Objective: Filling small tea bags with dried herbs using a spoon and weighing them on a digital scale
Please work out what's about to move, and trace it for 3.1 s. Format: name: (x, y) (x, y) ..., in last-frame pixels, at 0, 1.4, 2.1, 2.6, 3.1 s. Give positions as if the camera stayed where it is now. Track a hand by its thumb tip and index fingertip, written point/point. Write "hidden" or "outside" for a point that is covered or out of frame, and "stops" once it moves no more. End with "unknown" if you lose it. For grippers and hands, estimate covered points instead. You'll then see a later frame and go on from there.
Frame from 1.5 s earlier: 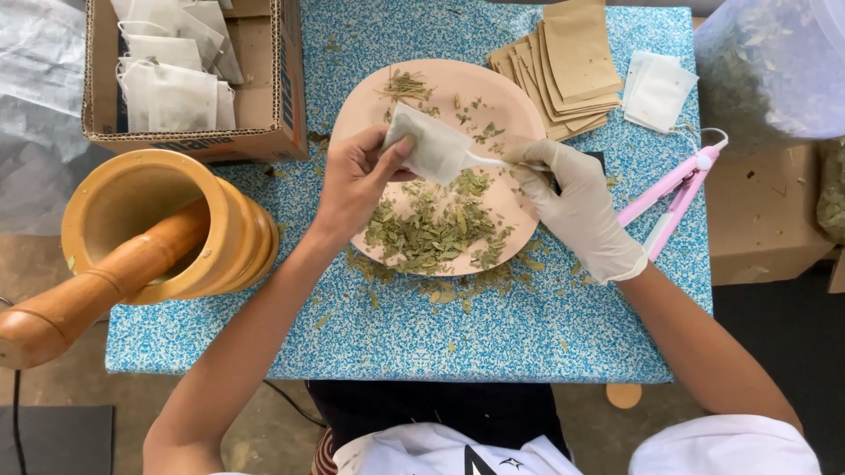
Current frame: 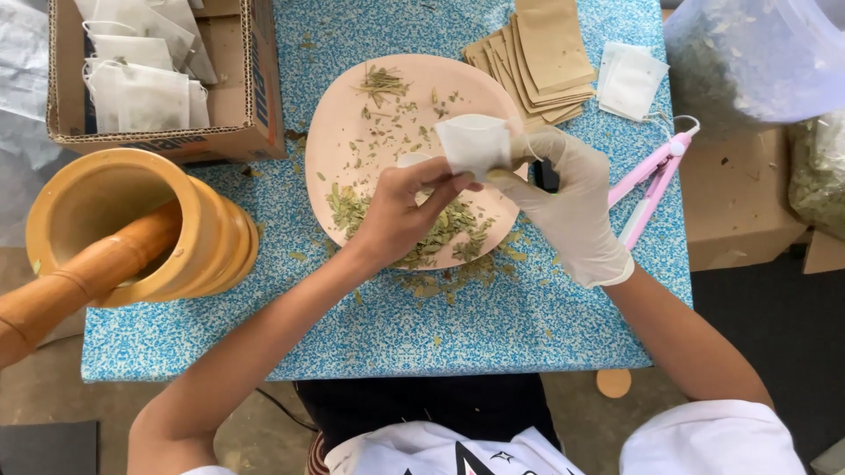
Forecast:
white tea bag filled with herbs: (474, 145) (578, 158) (578, 158) (570, 157) (569, 159)
left hand: (466, 182)/(480, 168) (553, 140)/(551, 134) (550, 141)/(549, 136) (553, 142)/(553, 129) (548, 150)/(558, 118)
right hand: (484, 170)/(502, 154) (624, 146)/(629, 134) (623, 148)/(623, 150) (589, 157)/(608, 164) (577, 162)/(602, 154)

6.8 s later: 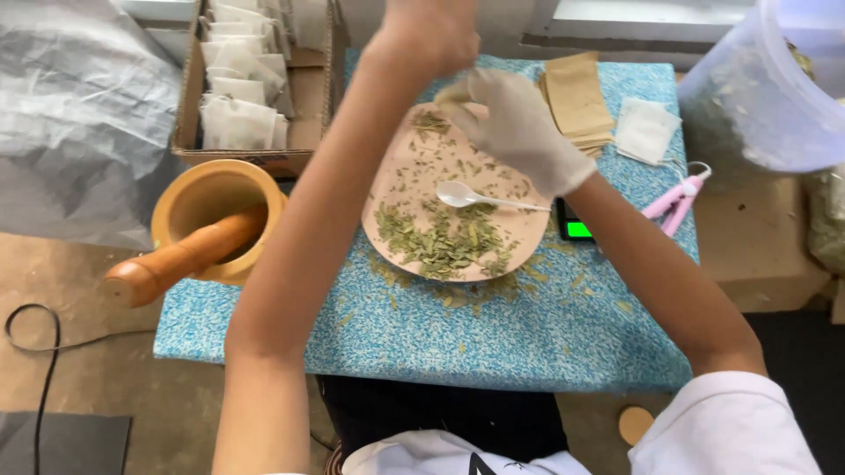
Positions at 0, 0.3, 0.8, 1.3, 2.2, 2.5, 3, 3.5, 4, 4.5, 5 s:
white drawstring tea bag: (647, 132) (647, 132) (660, 132) (701, 108) (499, 157) (489, 173) (500, 197) (486, 196) (491, 190) stops
left hand: (485, 44)/(476, 39) (577, 130)/(585, 129) (602, 144)/(639, 124) (625, 129)/(665, 75) (495, 169)/(487, 160) (481, 192)/(480, 184) (485, 214)/(480, 209) (501, 227)/(491, 176) (483, 184)/(480, 188) (484, 192)/(481, 193) (488, 198)/(484, 200)
right hand: (443, 97)/(431, 97) (598, 139)/(594, 136) (662, 150)/(652, 134) (734, 107)/(722, 88) (512, 173)/(520, 139) (489, 180)/(498, 151) (514, 193)/(517, 190) (504, 204)/(509, 192) (508, 192)/(516, 171) (509, 193)/(516, 173) (507, 203)/(509, 193)

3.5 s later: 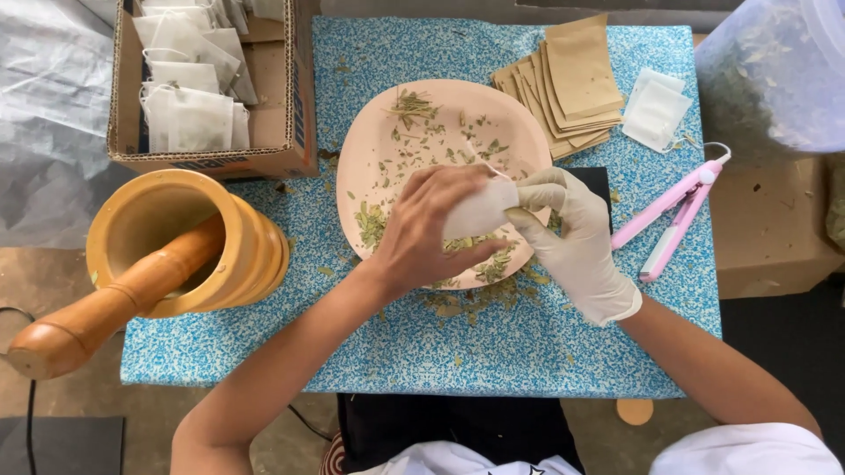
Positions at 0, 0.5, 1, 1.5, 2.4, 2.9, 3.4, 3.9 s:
white drawstring tea bag: (481, 208) (486, 200) (494, 197) (493, 201) (490, 208) (488, 194) (476, 196) (387, 146)
left hand: (498, 238)/(486, 184) (477, 189)/(474, 193) (478, 201)/(474, 202) (484, 209)/(479, 212) (497, 220)/(491, 177) (478, 195)/(481, 169) (471, 191)/(471, 164) (406, 147)/(388, 113)
right hand: (502, 213)/(507, 198) (506, 199)/(515, 174) (507, 202)/(515, 178) (505, 213)/(507, 202) (506, 202)/(506, 207) (506, 202)/(486, 187) (502, 195)/(462, 179) (488, 204)/(489, 182)

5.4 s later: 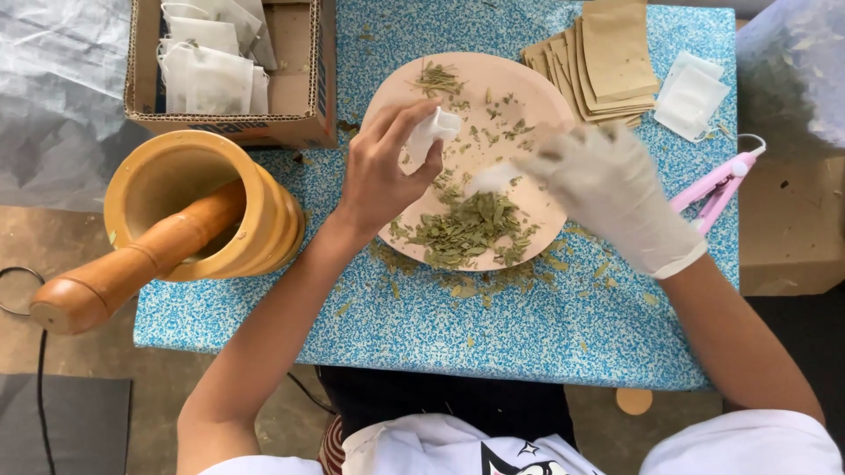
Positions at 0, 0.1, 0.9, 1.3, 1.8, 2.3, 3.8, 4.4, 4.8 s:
white plastic spoon: (510, 173) (530, 157) (486, 212) (510, 176) (528, 140) (500, 158) (482, 233) (494, 191) (505, 170)
white drawstring tea bag: (430, 136) (431, 137) (431, 144) (438, 146) (456, 165) (461, 171) (424, 138) (430, 148) (439, 169)
left hand: (436, 140)/(437, 105) (437, 143)/(442, 109) (433, 153)/(444, 120) (443, 158)/(451, 121) (460, 181)/(471, 136) (465, 187)/(474, 141) (444, 150)/(442, 104) (443, 157)/(444, 127) (441, 166)/(447, 149)
right hand: (539, 159)/(522, 160) (559, 150)/(545, 149) (499, 203)/(488, 198) (531, 171)/(517, 163) (562, 129)/(543, 126) (534, 142)/(529, 130) (511, 218)/(505, 212) (531, 188)/(523, 177) (539, 172)/(539, 163)

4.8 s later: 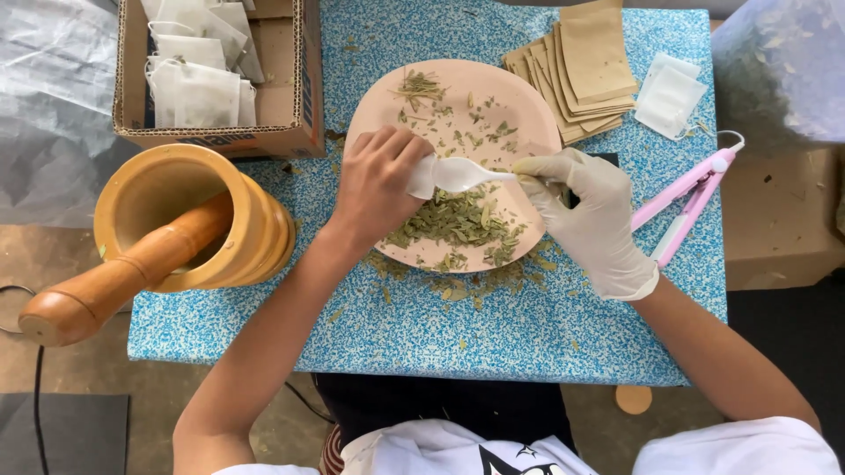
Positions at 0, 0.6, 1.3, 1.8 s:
left hand: (426, 174)/(430, 157) (453, 207)/(459, 142) (444, 220)/(449, 139) (428, 201)/(438, 155)

